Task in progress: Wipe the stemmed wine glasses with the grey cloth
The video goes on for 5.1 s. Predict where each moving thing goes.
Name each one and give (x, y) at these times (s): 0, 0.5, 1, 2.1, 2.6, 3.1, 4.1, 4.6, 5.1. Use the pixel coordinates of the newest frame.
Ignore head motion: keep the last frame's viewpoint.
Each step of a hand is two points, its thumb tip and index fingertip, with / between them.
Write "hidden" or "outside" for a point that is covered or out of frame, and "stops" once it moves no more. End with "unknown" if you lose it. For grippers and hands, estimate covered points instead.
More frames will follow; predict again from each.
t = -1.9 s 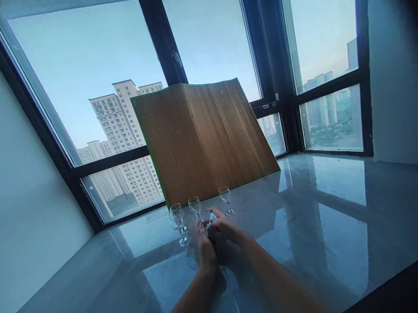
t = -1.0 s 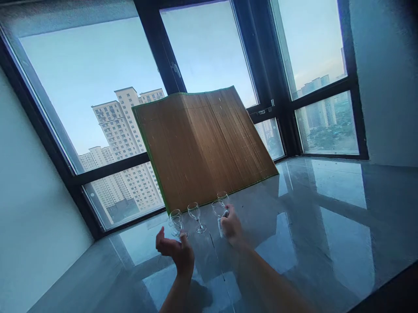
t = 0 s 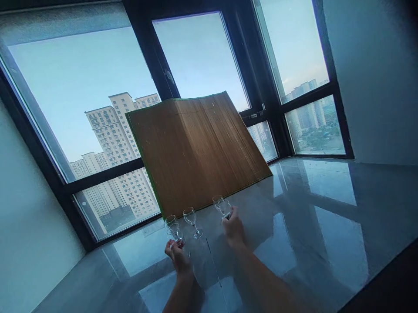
grey cloth: (227, 218) (226, 217) (227, 216) (205, 222) (204, 218) (206, 221) (206, 224) stops
stemmed wine glass: (174, 236) (182, 232) (184, 231) (193, 232) (196, 230) (197, 229) stops
left hand: (174, 240)/(172, 242) (181, 238)/(181, 238) (182, 236)/(183, 236) (192, 234)/(186, 231) (197, 235)/(192, 229) (195, 234)/(192, 229) (201, 235)/(197, 228) (198, 235)/(197, 229) (198, 234)/(200, 230)
right hand: (230, 218)/(231, 208) (228, 217)/(229, 205) (229, 216)/(230, 204) (206, 228)/(205, 208) (209, 219)/(212, 204) (211, 222)/(210, 206) (212, 225)/(208, 209) (210, 228)/(202, 218) (211, 225)/(206, 209)

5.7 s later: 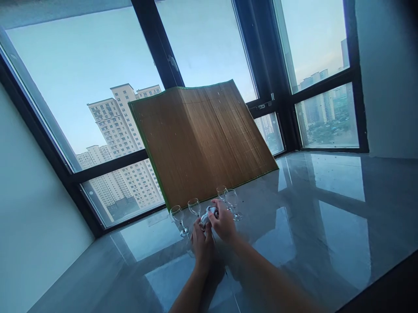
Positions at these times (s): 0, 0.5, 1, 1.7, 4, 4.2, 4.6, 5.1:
grey cloth: (209, 215) (206, 216) (210, 212) (209, 221) (216, 240) (211, 240) (211, 241) (214, 245)
stemmed wine glass: (204, 220) (202, 221) (204, 220) (197, 222) (206, 213) (207, 213) (207, 213) (212, 209)
left hand: (206, 223)/(202, 218) (200, 223)/(198, 219) (210, 223)/(200, 216) (197, 225)/(194, 218) (194, 223)/(194, 222) (191, 222)/(192, 222) (190, 222)/(192, 218) (196, 222)/(197, 218)
right hand: (211, 211)/(211, 202) (211, 222)/(205, 205) (216, 210)/(216, 200) (209, 225)/(207, 213) (214, 224)/(214, 224) (209, 232)/(208, 233) (210, 235)/(208, 231) (213, 230)/(213, 227)

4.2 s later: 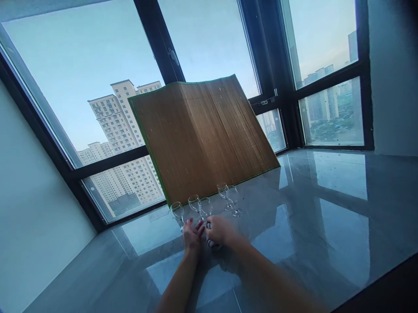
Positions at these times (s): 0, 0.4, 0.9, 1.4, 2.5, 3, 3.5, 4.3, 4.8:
grey cloth: (211, 237) (210, 237) (213, 241) hidden (214, 237) (213, 230) (211, 222) (203, 217) (206, 211)
stemmed wine glass: (206, 210) (207, 210) (211, 206) (212, 198) stops
stemmed wine glass: (195, 207) (195, 207) (197, 208) (199, 211) (200, 212) (200, 212) (197, 214) (197, 222) (201, 217)
left hand: (190, 219)/(192, 219) (190, 219)/(192, 214) (196, 219)/(197, 215) (201, 218)/(198, 216) (205, 217)/(204, 216) (206, 217)/(204, 217) (198, 219)/(192, 217) (202, 223)/(198, 219) (202, 226)/(201, 222)

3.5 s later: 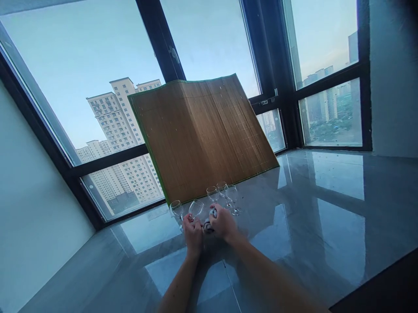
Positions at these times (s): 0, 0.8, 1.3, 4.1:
grey cloth: (210, 221) (202, 216) (205, 210) (209, 219)
stemmed wine glass: (196, 212) (197, 221) (202, 215) (206, 221)
left hand: (197, 217)/(191, 215) (201, 221)/(197, 218) (201, 224)/(201, 220) (208, 226)/(209, 218)
right hand: (212, 215)/(210, 208) (207, 217)/(206, 204) (209, 208)/(208, 198) (210, 210)/(206, 207)

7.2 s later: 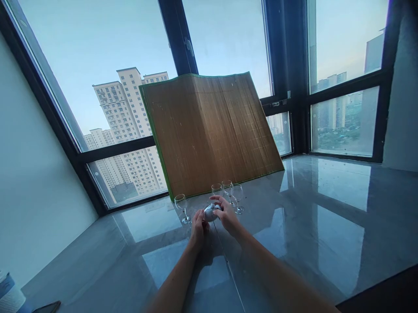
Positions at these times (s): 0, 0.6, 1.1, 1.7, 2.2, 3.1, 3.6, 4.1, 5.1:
grey cloth: (211, 212) (210, 210) (212, 208) (214, 205) (214, 204) (213, 211) (208, 214) (213, 210) (215, 214)
stemmed wine glass: (207, 215) (206, 213) (207, 212) (208, 211) (205, 209) (196, 208) (193, 209) stops
left hand: (204, 209)/(206, 216) (201, 209)/(205, 217) (200, 209)/(207, 215) (214, 218)/(208, 206) (210, 216)/(207, 213) (205, 208)/(206, 214) (201, 208)/(204, 214) unknown
right hand: (215, 213)/(210, 200) (213, 209)/(208, 200) (216, 206)/(212, 198) (220, 201)/(220, 193) (222, 198)/(222, 193) (220, 207)/(215, 190) (210, 211)/(206, 193) (217, 210)/(214, 192) (221, 210)/(220, 195)

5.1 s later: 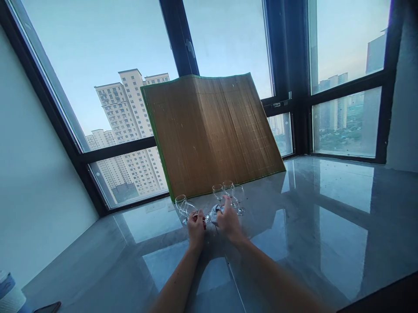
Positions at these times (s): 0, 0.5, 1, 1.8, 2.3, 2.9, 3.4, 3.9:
stemmed wine glass: (191, 212) (192, 212) (196, 211) (198, 211) (200, 211) (207, 206) (216, 203) (222, 200)
left hand: (202, 209)/(202, 215) (205, 212)/(203, 212) (211, 214)/(209, 214) (212, 214)/(207, 211) (213, 215)/(208, 211) (215, 215)/(211, 211) (203, 213)/(199, 210) (190, 213)/(185, 212)
right hand: (221, 211)/(221, 196) (213, 218)/(209, 200) (214, 219)/(212, 203) (215, 219)/(216, 203) (214, 218)/(220, 202) (217, 216)/(218, 204) (222, 215)/(224, 204) (226, 216)/(231, 200)

